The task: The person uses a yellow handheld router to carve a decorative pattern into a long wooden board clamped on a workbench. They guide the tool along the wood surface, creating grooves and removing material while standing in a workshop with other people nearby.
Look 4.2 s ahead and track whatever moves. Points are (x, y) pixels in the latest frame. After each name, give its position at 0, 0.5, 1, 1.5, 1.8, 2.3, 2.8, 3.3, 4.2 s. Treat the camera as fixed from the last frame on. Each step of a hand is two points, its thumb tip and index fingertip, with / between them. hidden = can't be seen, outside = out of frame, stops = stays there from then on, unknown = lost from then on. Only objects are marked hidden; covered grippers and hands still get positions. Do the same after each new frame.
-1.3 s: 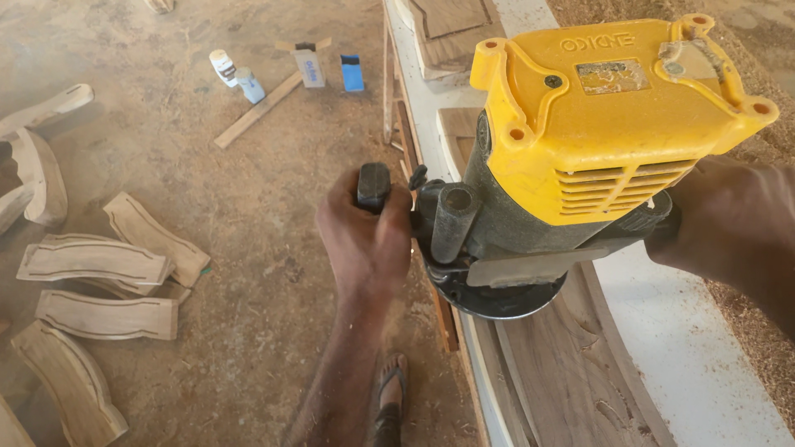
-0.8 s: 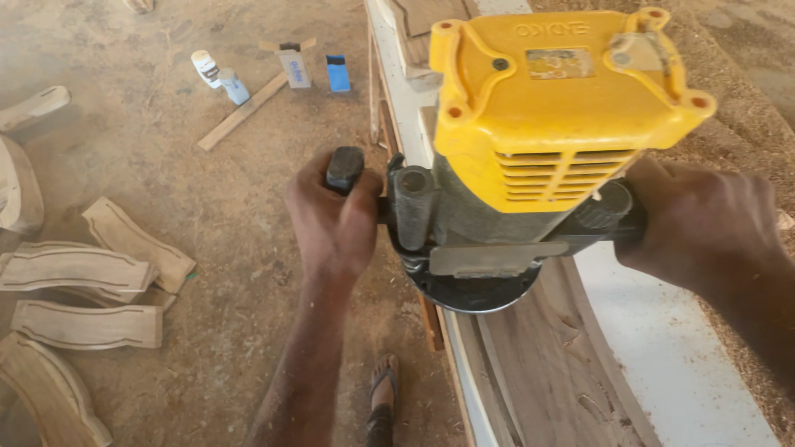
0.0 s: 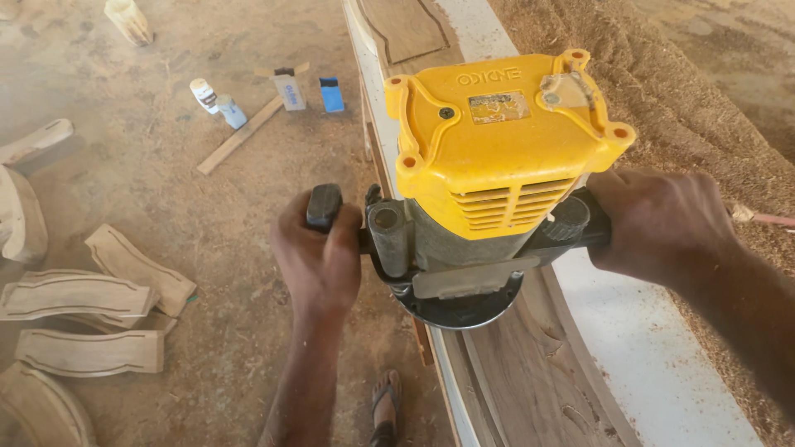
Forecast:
yellow handheld router: (491, 186) (526, 188) (549, 182) (552, 179) (548, 185) (537, 195) (527, 207) (519, 206) (529, 203)
left hand: (345, 215)/(348, 225) (368, 213)/(368, 222) (378, 201)/(372, 207) (371, 205)/(364, 215) (365, 209)/(363, 217) (350, 226)/(345, 237) (336, 237)/(337, 245) (335, 241)/(336, 249) (339, 231)/(341, 238)
right hand: (603, 221)/(607, 208) (632, 227)/(640, 216) (643, 236)/(644, 208) (635, 243)/(655, 228) (637, 246)/(657, 236) (634, 262)/(658, 253) (630, 255)/(656, 264) (632, 247)/(662, 250) (624, 273)/(661, 271)

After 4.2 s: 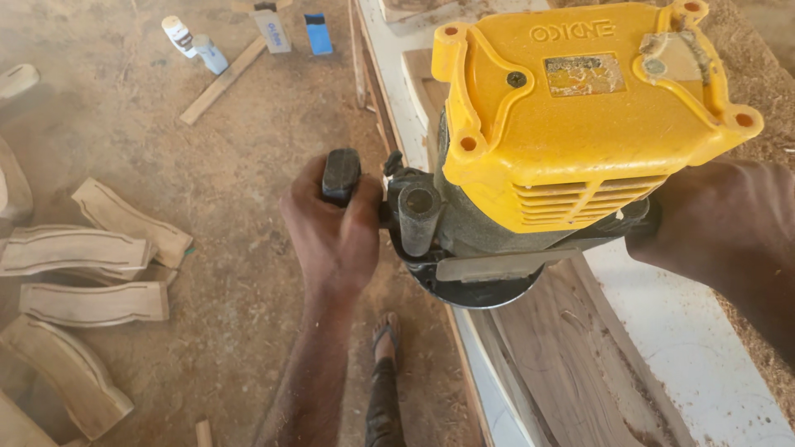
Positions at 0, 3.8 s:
left hand: (364, 186)/(365, 192) (383, 175)/(382, 179)

